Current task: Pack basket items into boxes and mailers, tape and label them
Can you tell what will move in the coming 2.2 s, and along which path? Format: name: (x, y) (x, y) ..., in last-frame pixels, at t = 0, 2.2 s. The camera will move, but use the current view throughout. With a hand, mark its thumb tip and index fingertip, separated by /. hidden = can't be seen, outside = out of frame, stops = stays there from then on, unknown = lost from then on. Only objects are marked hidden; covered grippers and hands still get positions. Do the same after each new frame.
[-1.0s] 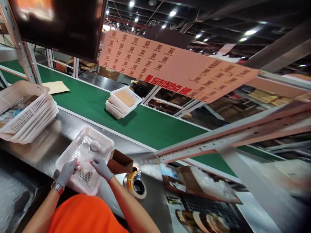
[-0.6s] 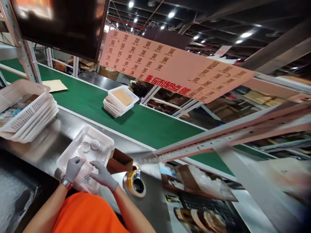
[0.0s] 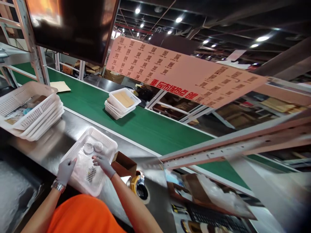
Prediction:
clear bubble wrap pouch: (79, 168) (107, 165)
right hand: (92, 157)/(92, 159) (108, 168)/(107, 165)

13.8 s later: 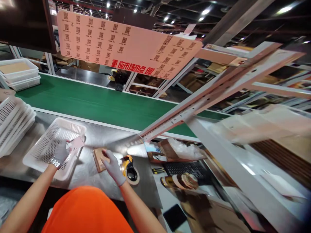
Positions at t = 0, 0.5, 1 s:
white shipping label: (76, 144) (90, 164) (96, 157)
left hand: (69, 149)/(68, 143) (87, 155)/(84, 150) (100, 162)/(99, 163)
right hand: (102, 158)/(101, 151) (97, 164)/(99, 169) (104, 164)/(104, 170)

